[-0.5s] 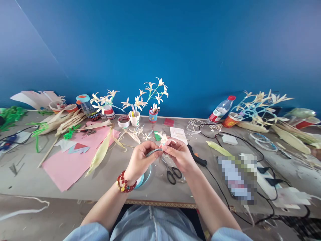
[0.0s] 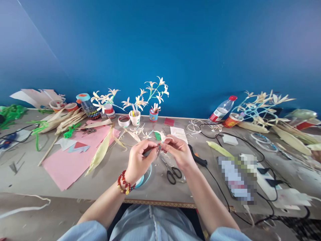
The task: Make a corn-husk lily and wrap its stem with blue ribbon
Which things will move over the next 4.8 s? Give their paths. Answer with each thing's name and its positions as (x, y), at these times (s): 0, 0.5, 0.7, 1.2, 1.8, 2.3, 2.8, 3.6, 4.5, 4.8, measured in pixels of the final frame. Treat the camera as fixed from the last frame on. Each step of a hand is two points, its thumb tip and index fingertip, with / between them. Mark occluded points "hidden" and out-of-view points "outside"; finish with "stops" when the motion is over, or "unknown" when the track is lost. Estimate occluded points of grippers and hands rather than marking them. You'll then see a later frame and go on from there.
white corn-husk lily: (162, 139) (163, 138) (163, 138) (163, 137) (164, 138) (163, 143) (163, 138) (162, 141) (154, 137) (153, 139)
left hand: (157, 149)/(158, 150) (156, 147)/(157, 149) (156, 148)/(157, 149) (157, 147)/(159, 148) (159, 148)/(158, 149) (161, 151)/(157, 152) (159, 145)/(160, 146) (161, 149)/(159, 151) (155, 144)/(151, 148) (156, 145)/(153, 148)
right hand: (161, 144)/(166, 150) (160, 145)/(164, 150) (161, 145)/(163, 150) (161, 144)/(164, 149) (163, 145)/(164, 149) (161, 148)/(164, 152) (160, 142)/(163, 146) (160, 145)/(165, 148) (157, 148)/(156, 149) (158, 147)/(158, 151)

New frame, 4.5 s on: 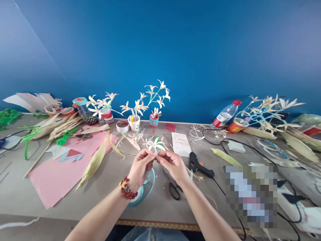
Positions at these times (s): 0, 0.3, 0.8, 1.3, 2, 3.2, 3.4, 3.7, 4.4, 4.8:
white corn-husk lily: (154, 145) (153, 147) (151, 151) (149, 149) (150, 155) (151, 159) (151, 159) (150, 158) (152, 159) (152, 156)
light blue ribbon with spool: (140, 193) (141, 193) (139, 191) (143, 187) (157, 169) (161, 174) stops
left hand: (156, 154)/(151, 157) (157, 155)/(153, 158) (157, 155)/(154, 156) (155, 154)/(151, 156) (157, 158)/(155, 159) (159, 159)/(159, 159) (158, 161)/(158, 161) (159, 160)/(159, 160) (159, 162)/(159, 164) (160, 160)/(158, 159)
right hand: (158, 157)/(157, 159) (159, 157)/(159, 161) (160, 159)/(162, 164) (160, 162)/(154, 159) (165, 159)/(165, 159) (164, 158)/(165, 159) (164, 160)/(164, 161) (164, 161)/(165, 161) (164, 162)/(162, 164) (163, 164)/(162, 162)

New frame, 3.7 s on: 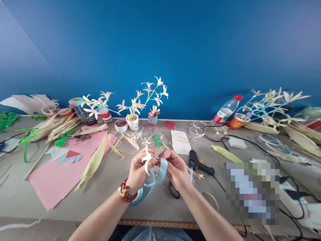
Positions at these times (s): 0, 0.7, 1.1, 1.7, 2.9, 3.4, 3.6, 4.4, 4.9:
right hand: (162, 161)/(163, 161) (162, 162)/(160, 163) (161, 163)/(160, 162) (162, 161)/(162, 164) (164, 164)/(160, 165) (163, 164)/(162, 167) (160, 165)/(161, 169) (164, 164)/(161, 168) (162, 162)/(161, 166)

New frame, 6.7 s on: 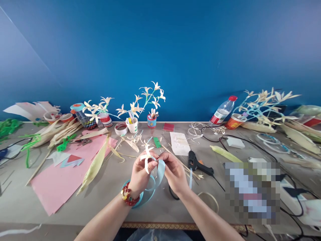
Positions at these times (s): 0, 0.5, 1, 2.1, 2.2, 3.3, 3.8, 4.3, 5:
light blue ribbon with spool: (159, 175) (159, 173) (160, 175) (160, 176) (160, 176) (160, 178) (163, 181) (158, 180) (157, 181)
left hand: (156, 162)/(155, 160) (154, 161)/(153, 162) (157, 164)/(155, 161) (156, 164)/(155, 163) (156, 163)/(155, 164) (157, 165)/(155, 164) (155, 164)/(154, 166) (155, 164)/(155, 168) (156, 163)/(155, 162)

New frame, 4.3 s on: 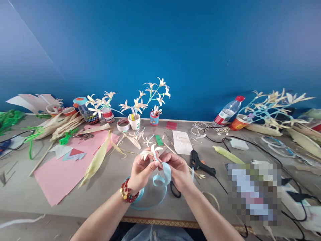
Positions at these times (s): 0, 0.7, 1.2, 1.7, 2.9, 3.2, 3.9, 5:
white corn-husk lily: (152, 153) (155, 151) (152, 159) (152, 159) (148, 156) (147, 160) (150, 159) (156, 150)
light blue ribbon with spool: (161, 178) (160, 179) (160, 178) (162, 176) (160, 174) (160, 177) (164, 177) (170, 189)
left hand: (158, 162)/(158, 166) (160, 161)/(158, 159) (156, 163)/(156, 162) (157, 162)/(157, 162) (157, 159)/(157, 158) (156, 161)/(158, 162) (157, 162)/(157, 156) (156, 158)/(154, 160)
right hand: (162, 164)/(164, 164) (165, 164)/(165, 166) (165, 165)/(163, 168) (164, 163)/(163, 162) (167, 164)/(162, 164) (165, 164)/(166, 164) (167, 160)/(166, 161) (185, 156)/(179, 165)

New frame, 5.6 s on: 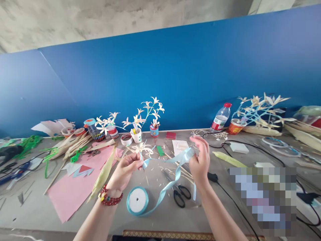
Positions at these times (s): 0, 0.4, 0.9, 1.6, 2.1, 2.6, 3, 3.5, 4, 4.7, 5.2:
white corn-husk lily: (142, 149) (143, 148) (137, 146) (151, 154) (149, 156) (149, 156) (150, 155) (150, 157) (149, 161) (150, 160) (148, 158)
light blue ribbon with spool: (167, 187) (166, 197) (160, 197) (156, 194) (154, 193) stops
left hand: (143, 160)/(141, 164) (144, 159)/(143, 162) (141, 156)/(140, 157) (156, 162)/(155, 163) (155, 162)/(154, 164) (155, 163)/(155, 165) (155, 163)/(154, 164) (157, 162)/(156, 164) (157, 165)/(157, 164) stops
right hand: (193, 152)/(190, 140) (198, 159)/(188, 158) (181, 160)/(179, 163) (158, 163)/(162, 164) (160, 161)/(164, 164) (159, 162)/(164, 166) (159, 162)/(164, 165) (161, 162)/(165, 166) (160, 163)/(165, 164) (160, 163)/(166, 167) (160, 164)/(164, 165)

